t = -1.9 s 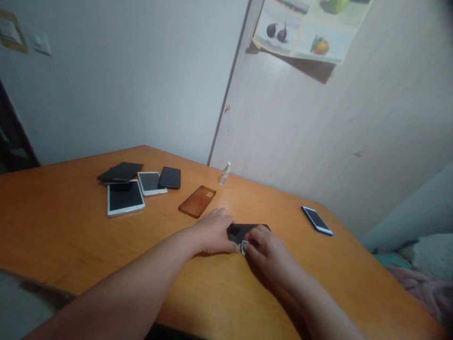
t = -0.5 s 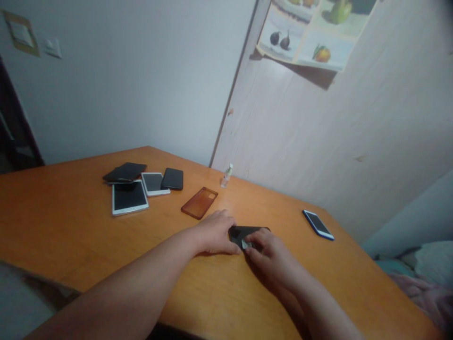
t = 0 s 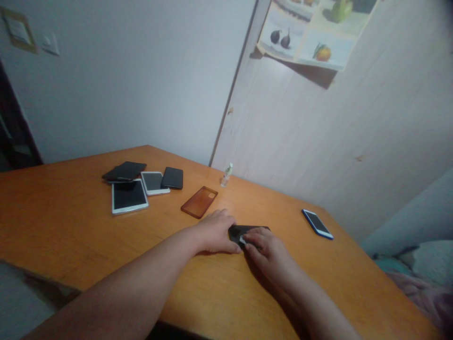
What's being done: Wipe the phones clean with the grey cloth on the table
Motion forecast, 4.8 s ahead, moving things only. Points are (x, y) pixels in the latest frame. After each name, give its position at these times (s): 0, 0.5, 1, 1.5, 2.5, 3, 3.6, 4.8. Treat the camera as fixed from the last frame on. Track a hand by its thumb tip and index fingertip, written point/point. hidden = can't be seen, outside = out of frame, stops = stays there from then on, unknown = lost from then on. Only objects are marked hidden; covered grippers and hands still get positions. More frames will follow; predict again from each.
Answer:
small grey cloth: (243, 240) (244, 237) (239, 236) (231, 234) (241, 233) (238, 235) (262, 236) (243, 250)
left hand: (241, 253)/(236, 232) (241, 253)/(236, 231) (240, 252)/(237, 227) (239, 248)/(239, 220) (239, 251)/(239, 219) (239, 250)/(237, 228) stops
right hand: (250, 245)/(242, 243) (250, 248)/(240, 236) (245, 250)/(242, 226) (238, 246)/(234, 223) (246, 249)/(243, 230) (243, 254)/(240, 232) (261, 247)/(261, 234) (250, 263)/(241, 246)

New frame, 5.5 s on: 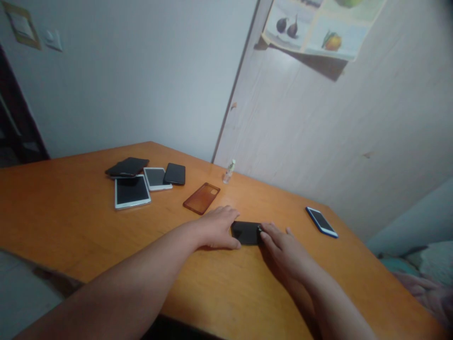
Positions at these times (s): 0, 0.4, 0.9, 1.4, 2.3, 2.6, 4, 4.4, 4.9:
small grey cloth: (259, 229) (247, 229) (248, 228) (232, 228) (259, 226) (248, 228) (246, 235) (243, 234) (248, 234)
left hand: (240, 248)/(240, 221) (240, 248)/(241, 218) (240, 248)/(241, 216) (239, 243)/(241, 207) (241, 249)/(241, 219) (241, 249)/(240, 227) (239, 248)/(239, 227) (236, 245)/(239, 225) (233, 237)/(240, 223)
right hand: (262, 236)/(258, 226) (252, 239)/(247, 227) (251, 236)/(247, 225) (238, 239)/(230, 222) (258, 234)/(255, 224) (253, 239)/(247, 227) (251, 247)/(245, 234) (241, 246)/(239, 236) (247, 251)/(245, 233)

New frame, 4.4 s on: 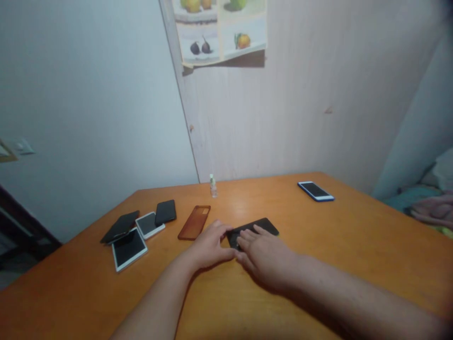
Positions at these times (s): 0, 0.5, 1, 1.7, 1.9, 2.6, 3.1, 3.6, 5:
small grey cloth: (239, 242) (245, 240) (248, 240) (253, 236) (254, 235) (251, 234) (248, 233) (248, 225) (242, 228)
left hand: (237, 255)/(235, 234) (233, 248)/(236, 232) (235, 245)/(234, 230) (238, 245)/(235, 227) (237, 245)/(236, 228) (238, 245)/(236, 228) (238, 246)/(237, 229) (239, 247)/(237, 229) (246, 251)/(231, 212)
right hand: (239, 255)/(237, 245) (244, 257)/(241, 239) (246, 253)/(246, 235) (252, 248)/(257, 225) (248, 255)/(251, 231) (250, 250)/(254, 226) (247, 252)/(244, 230) (249, 238)/(246, 226) (245, 241)/(237, 227)

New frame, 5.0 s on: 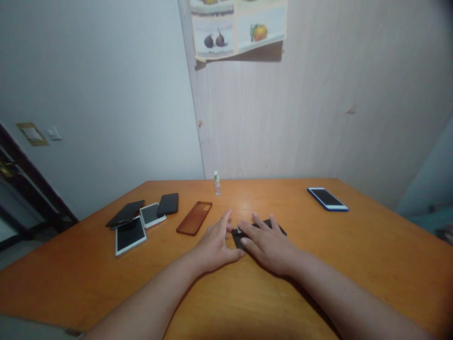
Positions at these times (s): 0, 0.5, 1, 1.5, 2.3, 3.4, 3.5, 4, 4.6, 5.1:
small grey cloth: (239, 230) (254, 225) (247, 233) (252, 239) (274, 234) (253, 233) stops
left hand: (242, 254)/(231, 211) (242, 254)/(237, 219) (244, 255)/(242, 233) (245, 257)/(242, 233) (245, 256)/(242, 233) (198, 226)/(198, 228) (169, 256)/(169, 261) outside unknown
right hand: (241, 243)/(236, 228) (250, 240)/(253, 224) (249, 256)/(246, 235) (255, 263)/(252, 239) (269, 248)/(272, 240) (225, 279)/(231, 273) (204, 303)/(219, 300) outside outside unknown

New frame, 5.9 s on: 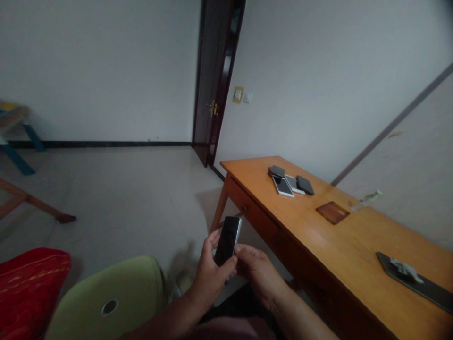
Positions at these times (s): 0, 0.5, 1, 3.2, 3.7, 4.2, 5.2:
silver-edged smartphone: (227, 244) (228, 244) (236, 246) (159, 250) (142, 261) (181, 231) (229, 213)
left hand: (231, 256)/(219, 233) (232, 256)/(218, 236) (233, 264)/(222, 234) (165, 260)/(149, 249) (151, 269)/(131, 264) (182, 244)/(165, 228) (219, 235)/(207, 212)
right hand: (237, 247)/(228, 253) (237, 246)/(229, 255) (230, 255)/(233, 251) unknown

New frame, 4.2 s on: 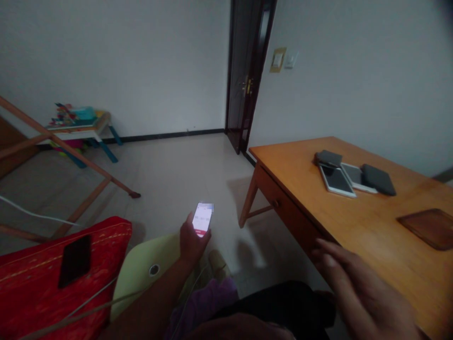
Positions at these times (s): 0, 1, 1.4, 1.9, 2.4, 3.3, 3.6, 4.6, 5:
silver-edged smartphone: (202, 220) (243, 217) (239, 218) (204, 218) (170, 240) (167, 244) (166, 251) hidden hidden
left hand: (207, 230)/(192, 213) (239, 233)/(226, 207) (240, 235)/(225, 208) (211, 228)/(195, 210) (180, 245)/(163, 237) (180, 246)/(157, 243) (218, 222)/(205, 211) outside outside
right hand: (311, 272)/(302, 246) (243, 262)/(232, 223) (243, 263)/(231, 223) (259, 284)/(243, 241) (274, 288)/(261, 247) (278, 286)/(266, 248) (297, 279)/(289, 238) outside outside

